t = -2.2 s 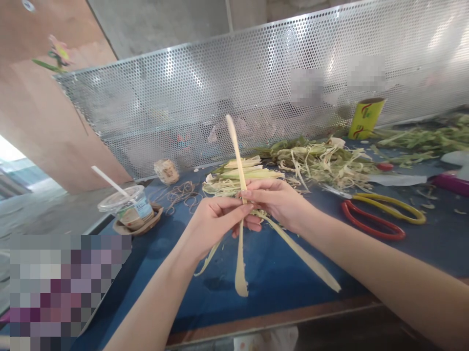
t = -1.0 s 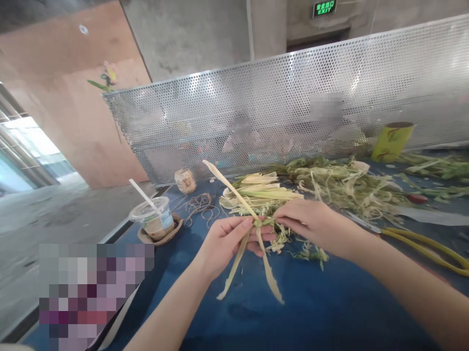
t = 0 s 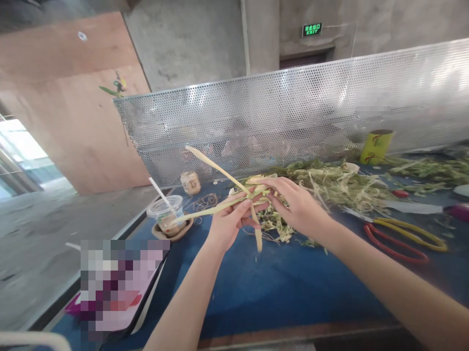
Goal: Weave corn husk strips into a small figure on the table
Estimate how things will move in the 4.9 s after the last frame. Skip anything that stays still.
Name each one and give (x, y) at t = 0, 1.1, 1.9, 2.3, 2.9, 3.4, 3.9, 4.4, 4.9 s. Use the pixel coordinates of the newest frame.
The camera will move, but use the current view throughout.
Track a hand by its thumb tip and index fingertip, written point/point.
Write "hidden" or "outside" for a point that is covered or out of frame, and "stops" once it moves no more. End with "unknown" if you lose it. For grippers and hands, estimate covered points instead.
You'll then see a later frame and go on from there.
woven corn husk strips: (251, 196) (256, 204) (264, 212) (260, 212) (264, 215) (269, 215) (267, 215) (269, 219) (271, 223)
left hand: (251, 199)/(256, 188) (257, 204)/(257, 197) (267, 215)/(265, 206) (262, 213)/(262, 208) (272, 222)/(270, 217) (277, 219)/(279, 222) (275, 219)/(274, 223) (279, 223)/(278, 224) (281, 227)/(283, 243)
right hand: (272, 196)/(258, 184) (272, 226)/(257, 226) (271, 208)/(276, 219) (277, 213)/(273, 213) (274, 215)/(265, 216) (271, 213)/(270, 203) (273, 215)/(267, 215) (275, 219)/(267, 224) (261, 224)/(253, 223)

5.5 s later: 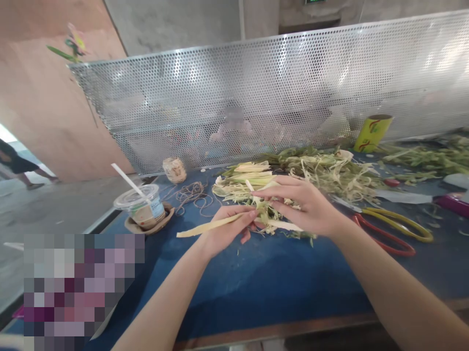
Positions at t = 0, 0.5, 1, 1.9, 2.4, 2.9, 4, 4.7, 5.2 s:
woven corn husk strips: (259, 208) (257, 208) (252, 205) (251, 209) (254, 212) (252, 213) (256, 207) (258, 207) (277, 176)
left hand: (259, 212)/(266, 216) (255, 208)/(263, 215) (249, 206)/(255, 219) (254, 217)/(258, 213) (254, 217)/(261, 211) (261, 230)/(264, 225) (258, 220)/(261, 211) (261, 225)/(249, 202) (255, 252)/(253, 205)
right hand: (272, 201)/(252, 196) (278, 194)/(253, 175) (268, 201)/(254, 200) (262, 210)/(251, 211) (266, 207)/(259, 213) (259, 216)/(253, 223) (253, 224)/(247, 189) (256, 209)/(255, 203) (277, 179)/(278, 174)

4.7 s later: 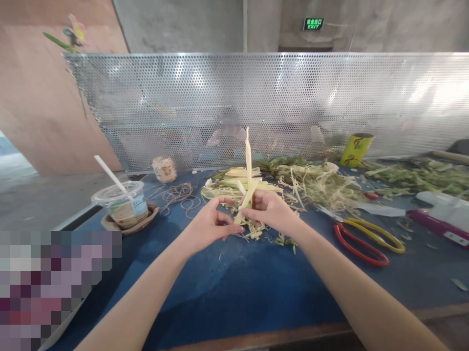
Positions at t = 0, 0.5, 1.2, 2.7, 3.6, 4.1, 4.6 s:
woven corn husk strips: (243, 210) (263, 180) (238, 205) (245, 213) (238, 211) (232, 204) (235, 208)
left hand: (245, 228)/(235, 205) (235, 256)/(239, 208) (231, 202)/(240, 189) (243, 206)/(250, 209) (244, 211)/(240, 224) (230, 201)/(240, 193) unknown
right hand: (240, 212)/(241, 206) (263, 183)/(265, 179) (238, 210)/(236, 207) (245, 203)/(244, 206) (259, 214)/(271, 225) (240, 225)/(230, 221) (231, 217)/(235, 217)

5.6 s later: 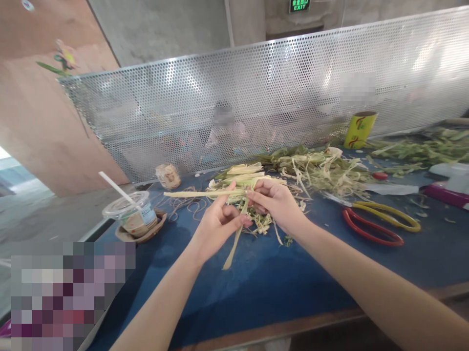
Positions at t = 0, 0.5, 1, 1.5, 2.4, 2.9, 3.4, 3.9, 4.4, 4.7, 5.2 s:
woven corn husk strips: (245, 197) (244, 201) (241, 201) (239, 200) (237, 204) (234, 205) (241, 207) (248, 209) (237, 207) (242, 209) (248, 209)
left hand: (249, 215)/(232, 183) (247, 207)/(248, 195) (240, 203)/(245, 201) (235, 199)/(240, 191) (240, 206)/(239, 211) (234, 201)/(235, 216) (237, 202)/(251, 215) (251, 209)/(259, 219) (241, 206)/(247, 201) (246, 208)/(248, 200) (250, 211)/(250, 202)
right hand: (245, 194)/(254, 195) (243, 194)/(238, 194) (244, 192)/(240, 195) (235, 204)/(242, 209) (241, 214)/(247, 212) (248, 217)/(260, 219) (243, 199)/(243, 206) (249, 194)/(251, 203) (252, 227)/(241, 232) (252, 222)/(247, 226) (257, 212)/(254, 214)

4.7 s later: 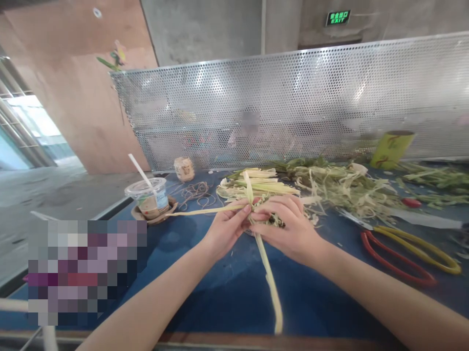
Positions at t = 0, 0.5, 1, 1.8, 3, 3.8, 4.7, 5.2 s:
woven corn husk strips: (252, 208) (257, 209) (261, 211) (264, 221) (263, 228) (264, 225) (277, 230) (272, 229)
left hand: (256, 206)/(259, 200) (259, 211)/(261, 203) (264, 217)/(264, 207) (269, 224)/(267, 231) (270, 223)/(261, 234) (266, 218)/(268, 241) (280, 226)/(282, 243) (273, 222)/(282, 246)
right hand: (260, 223)/(254, 225) (267, 213)/(263, 215) (266, 210)/(283, 204) (265, 218)/(272, 221) (274, 231)/(265, 229) (270, 219)/(260, 218) (290, 222)/(264, 231) (283, 231)/(275, 235)

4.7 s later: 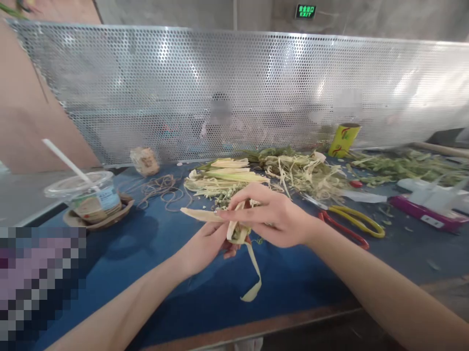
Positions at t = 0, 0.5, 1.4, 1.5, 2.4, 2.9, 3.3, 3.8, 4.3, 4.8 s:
woven corn husk strips: (237, 223) (234, 222) (223, 220) (223, 219) (206, 202) (212, 206) (230, 217) (232, 208) (229, 196) (231, 207)
left hand: (241, 218)/(245, 235) (235, 215)/(245, 239) (229, 211)/(228, 227) (229, 211)/(234, 221) (211, 202)/(221, 202) (215, 194)/(220, 206) (225, 206)/(228, 224) (221, 202)/(216, 222) (213, 198)/(207, 221) (237, 216)/(224, 198)
right hand: (249, 213)/(221, 226) (243, 224)/(237, 229) (232, 242)/(223, 234) (231, 233)/(220, 236) (227, 244)/(227, 248) (240, 227)/(237, 232) (220, 236)/(217, 205) (224, 224)/(223, 206) (236, 197)/(237, 197) (225, 219)/(228, 204)

